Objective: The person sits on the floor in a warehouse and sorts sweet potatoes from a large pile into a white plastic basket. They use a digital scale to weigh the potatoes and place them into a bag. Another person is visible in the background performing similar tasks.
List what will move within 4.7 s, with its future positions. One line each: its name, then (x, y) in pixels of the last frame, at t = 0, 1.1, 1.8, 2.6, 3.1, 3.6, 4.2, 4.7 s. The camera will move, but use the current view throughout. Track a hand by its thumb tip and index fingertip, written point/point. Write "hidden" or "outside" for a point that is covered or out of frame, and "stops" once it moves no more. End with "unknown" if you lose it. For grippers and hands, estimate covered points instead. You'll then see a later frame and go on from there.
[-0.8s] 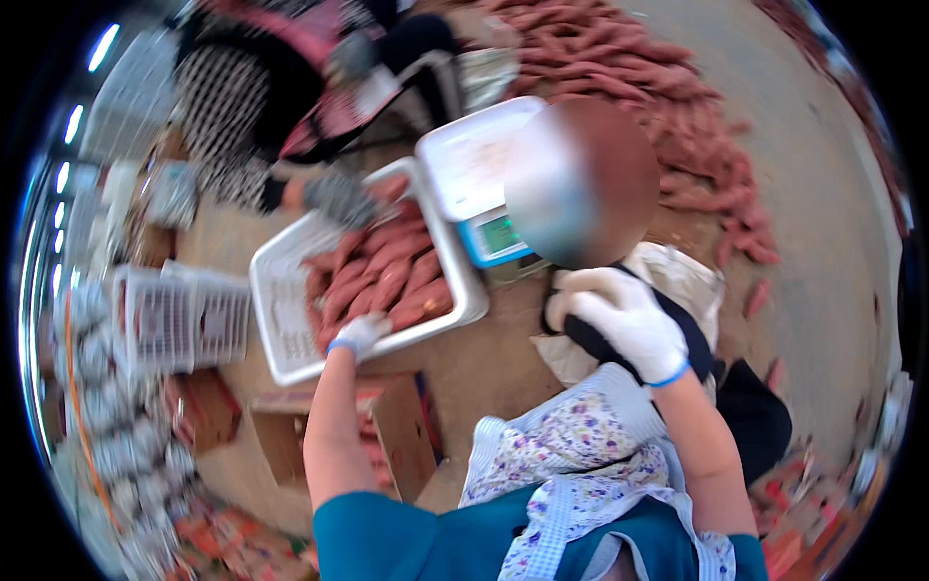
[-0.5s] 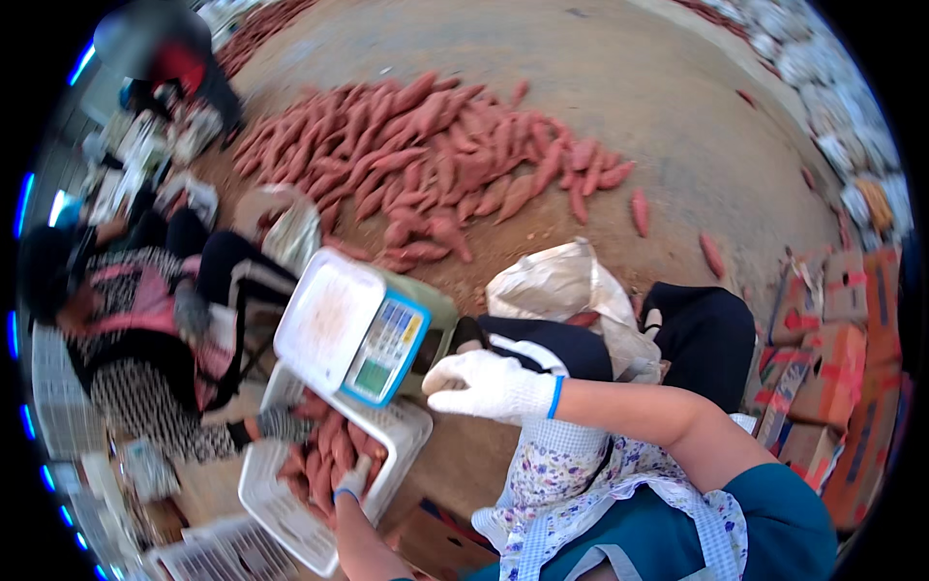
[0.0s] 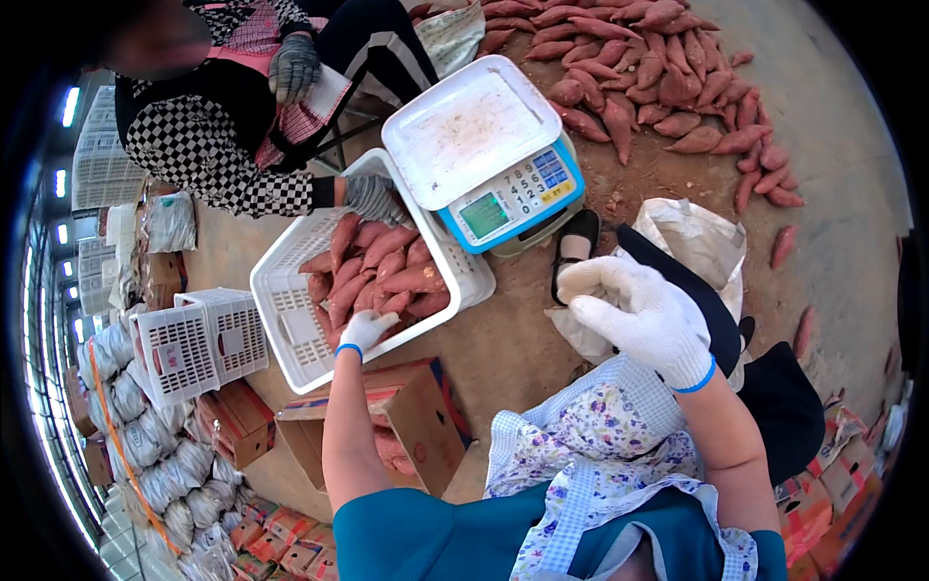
long tapered sweet potato: (772, 179) (772, 179) (763, 186) (694, 173) (498, 119) (518, 200) (653, 220) (633, 211)
small slender sweet potato: (746, 190) (746, 190) (746, 190) (746, 190) (746, 190) (746, 190) (743, 190) (718, 214)
white woven bag: (690, 261) (690, 261) (710, 278) (696, 276) (691, 282) stops
left hand: (391, 315)/(374, 319) (592, 230)/(597, 217) (689, 225)/(687, 222) (721, 179)/(706, 171) (536, 151)/(501, 100) (564, 231)/(509, 186) (643, 246)/(629, 186) (623, 235)/(597, 172)
right hand: (574, 305)/(567, 285) (663, 273)/(645, 252) (755, 197)/(752, 207) (717, 230)/(701, 223) (731, 255)/(720, 244) (743, 225)/(742, 219) (728, 195)/(734, 205) (742, 256)/(731, 232)

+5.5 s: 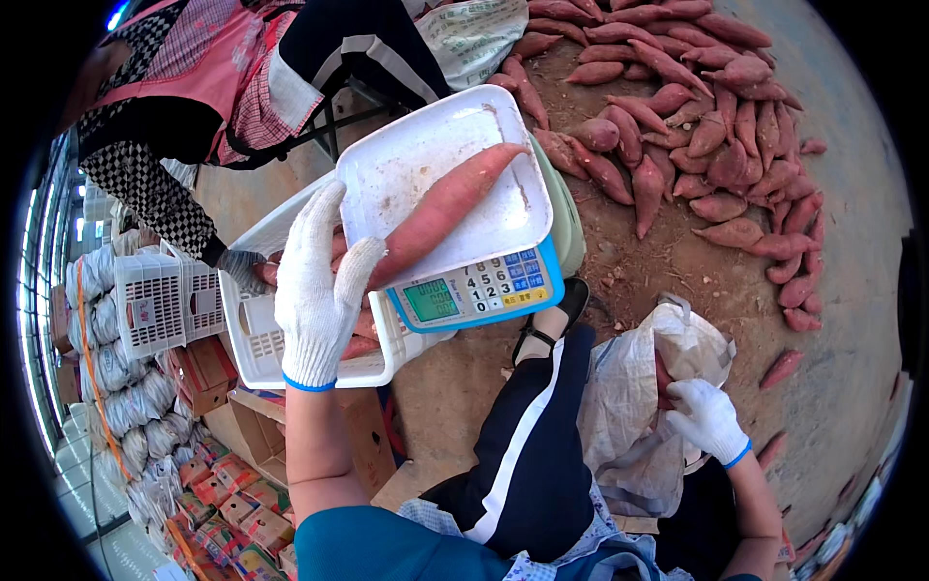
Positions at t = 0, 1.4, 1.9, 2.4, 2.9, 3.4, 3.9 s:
long tapered sweet potato: (440, 211) (678, 411) hidden hidden hidden hidden hidden
short plump sweet potato: (781, 369) (781, 369) (776, 363) (734, 324) (702, 276) (630, 249) (421, 192)
long curved sweet potato: (781, 245) (781, 245) (781, 245) (781, 245) (770, 244) (747, 283) (834, 439)
white woven bag: (646, 407) (645, 428) (656, 412) stops
left hand: (374, 244)/(337, 193) (659, 423)/(687, 406) (689, 412)/(705, 404) (724, 329)/(715, 308) (707, 288)/(697, 269) (628, 281)/(626, 183) (421, 218)/(372, 148)
right hand: (674, 416)/(676, 390) (681, 481)/(694, 477) (774, 360)/(777, 377) (754, 343)/(744, 326) (777, 241)/(779, 223) (753, 314)/(766, 300) (838, 459)/(840, 427)

